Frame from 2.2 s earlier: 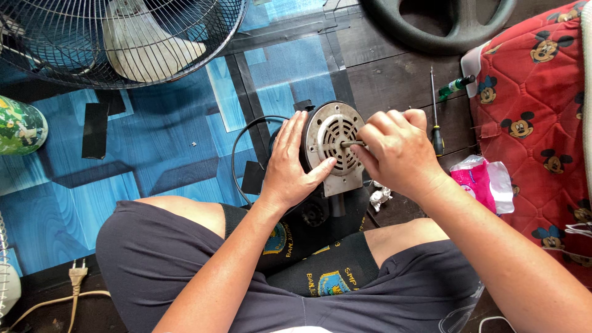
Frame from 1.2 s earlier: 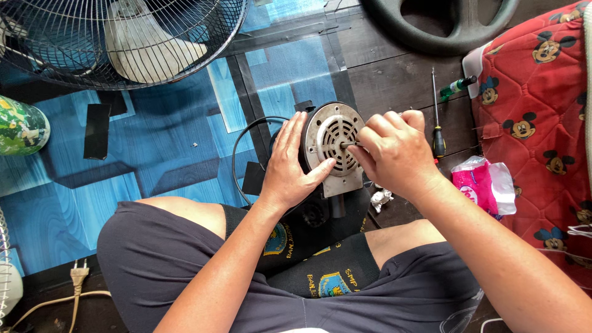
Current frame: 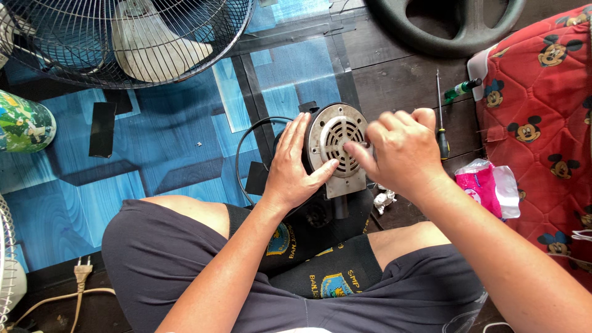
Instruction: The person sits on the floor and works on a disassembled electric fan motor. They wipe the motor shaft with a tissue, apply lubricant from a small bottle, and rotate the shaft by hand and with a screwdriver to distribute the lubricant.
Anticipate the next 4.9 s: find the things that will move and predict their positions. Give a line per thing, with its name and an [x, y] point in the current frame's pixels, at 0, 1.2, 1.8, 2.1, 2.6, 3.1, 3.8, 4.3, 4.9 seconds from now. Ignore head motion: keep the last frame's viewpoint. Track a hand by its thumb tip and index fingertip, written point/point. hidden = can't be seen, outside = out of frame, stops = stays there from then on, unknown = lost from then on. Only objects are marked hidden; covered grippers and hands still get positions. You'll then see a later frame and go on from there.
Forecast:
silver fan motor: [337, 146] [336, 146] [335, 147] [334, 145] [314, 140] [313, 147] [316, 138] [313, 140] [311, 140]
red and black handled screwdriver: hidden hidden hidden hidden [436, 198] [436, 198] [521, 149] [436, 136] [385, 123]
left hand: [336, 164]/[304, 114] [335, 164]/[303, 114] [334, 159]/[304, 115] [332, 137]/[309, 103] [302, 118]/[287, 105] [283, 119]/[277, 106] [284, 141]/[265, 116] [294, 130]/[273, 106] [296, 131]/[276, 108]
right hand: [350, 146]/[372, 146] [351, 149]/[368, 143] [346, 146]/[364, 148] [345, 141]/[363, 146] [342, 135]/[357, 129] [468, 154]/[476, 154] [516, 142]/[523, 129] [447, 148]/[437, 118] [383, 114]/[365, 121]

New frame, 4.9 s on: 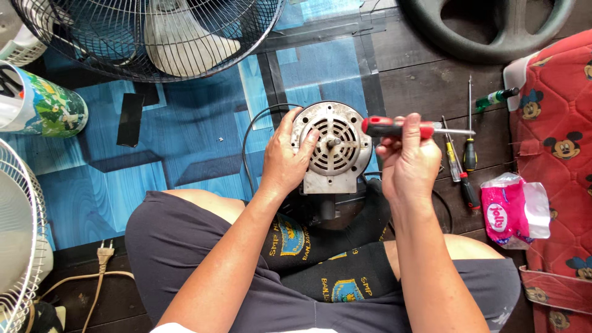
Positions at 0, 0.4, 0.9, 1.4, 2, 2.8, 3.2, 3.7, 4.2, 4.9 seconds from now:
red and black handled screwdriver: [407, 130] [399, 141] [335, 183] [380, 129] [376, 131] [376, 105] [409, 107] [398, 138] [316, 177] [388, 86]
right hand: [406, 120]/[386, 125] [390, 133]/[386, 129] [333, 193]/[323, 176] [359, 130]/[367, 117] [362, 131]/[366, 121] [372, 100]/[367, 103] [407, 102]/[397, 106] [397, 129]/[390, 130] [302, 210]/[294, 197] [367, 90]/[372, 71]

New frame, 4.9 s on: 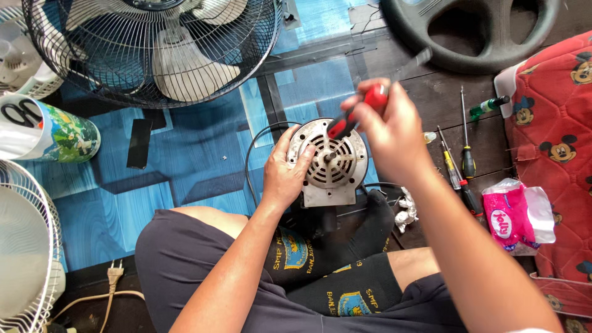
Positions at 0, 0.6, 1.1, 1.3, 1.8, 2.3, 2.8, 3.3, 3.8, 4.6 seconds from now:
silver fan motor: [327, 156] [327, 156] [327, 155] [328, 154] [329, 154] [329, 156] [326, 156] [351, 164] stops
red and black handled screwdriver: [365, 104] [360, 100] [378, 133] [368, 149] [357, 175] [352, 153] [452, 209] [429, 231] stops
left hand: [312, 147]/[297, 127] [312, 146]/[296, 125] [314, 146]/[296, 125] [314, 146]/[298, 126] [315, 145]/[299, 124] [316, 146]/[299, 124] [315, 142]/[307, 125] [343, 158]/[323, 131] stops
right hand: [356, 104]/[360, 87] [365, 97]/[363, 87] [393, 125]/[390, 126] [382, 141]/[382, 138] [352, 168]/[367, 153] [356, 146]/[370, 127] [446, 221]/[452, 206] [432, 199]/[450, 192] [364, 170]/[380, 169] [363, 171]/[380, 167]

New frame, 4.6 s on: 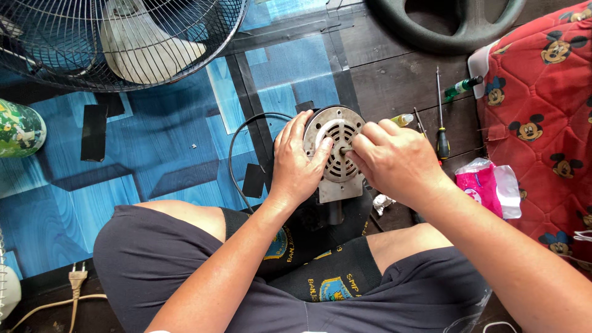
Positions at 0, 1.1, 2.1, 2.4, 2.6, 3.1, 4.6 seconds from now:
right hand: [347, 155]/[364, 150] [351, 149]/[376, 153] [356, 151]/[374, 152] [354, 153]/[370, 152] stops

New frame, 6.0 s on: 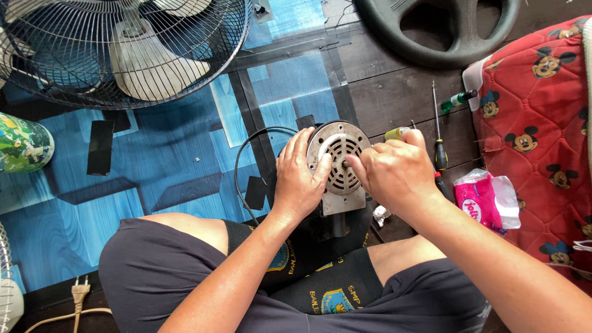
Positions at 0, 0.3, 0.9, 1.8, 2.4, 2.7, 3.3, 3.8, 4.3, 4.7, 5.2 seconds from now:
silver fan motor: [338, 162] [338, 164] [337, 163] [328, 156] [322, 154] [314, 154] [300, 145] stops
small yellow lubricant bottle: [397, 133] [397, 133] [397, 133] [404, 133] [374, 154] [341, 163] [321, 154] [313, 150] stops
left hand: [328, 157]/[309, 129] [327, 156]/[308, 129] [326, 157]/[309, 129] [280, 140]/[274, 123] [282, 139]/[273, 126] [281, 136]/[277, 128] [266, 124]/[273, 121] stops
right hand: [349, 162]/[370, 166] [351, 166]/[365, 162] [349, 164]/[372, 172] [393, 144]/[408, 128] [375, 164]/[376, 138] [350, 169]/[347, 146] [333, 158]/[330, 138] [329, 154]/[325, 135] stops

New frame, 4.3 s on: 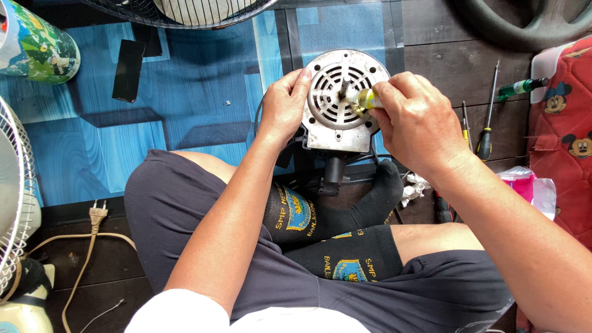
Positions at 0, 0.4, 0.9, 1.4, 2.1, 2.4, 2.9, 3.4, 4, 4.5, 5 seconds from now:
silver fan motor: [343, 94] [342, 95] [343, 97] [344, 96] [346, 98] [350, 104] [373, 118] [372, 111] stops
small yellow lubricant bottle: [364, 98] [364, 99] [364, 101] [364, 101] [369, 106] [411, 100] [460, 122] [448, 124] [448, 124] [440, 117] [431, 117]
small white bottle cap: [403, 126] [403, 126] [403, 126] [403, 126] [403, 126] [403, 126] [403, 126] [403, 126] [406, 134] [470, 113] [451, 114]
left hand: [308, 71]/[315, 71] [307, 70]/[315, 71] [309, 71]/[316, 71] [311, 72]/[316, 72] [315, 75]/[318, 73] [316, 79]/[316, 74] [322, 89]/[312, 77] [298, 78]/[295, 68] [326, 121]/[327, 114] [450, 139]/[439, 107] [441, 125]/[447, 107]
right hand: [376, 111]/[376, 90] [376, 111]/[375, 91] [375, 114]/[375, 92] [376, 116]/[377, 93] [379, 119]/[379, 95] [412, 116]/[419, 97] [447, 124]/[464, 120] [434, 140]/[453, 135] [409, 132]/[409, 127] [480, 112]/[483, 102] [458, 117]/[461, 109]

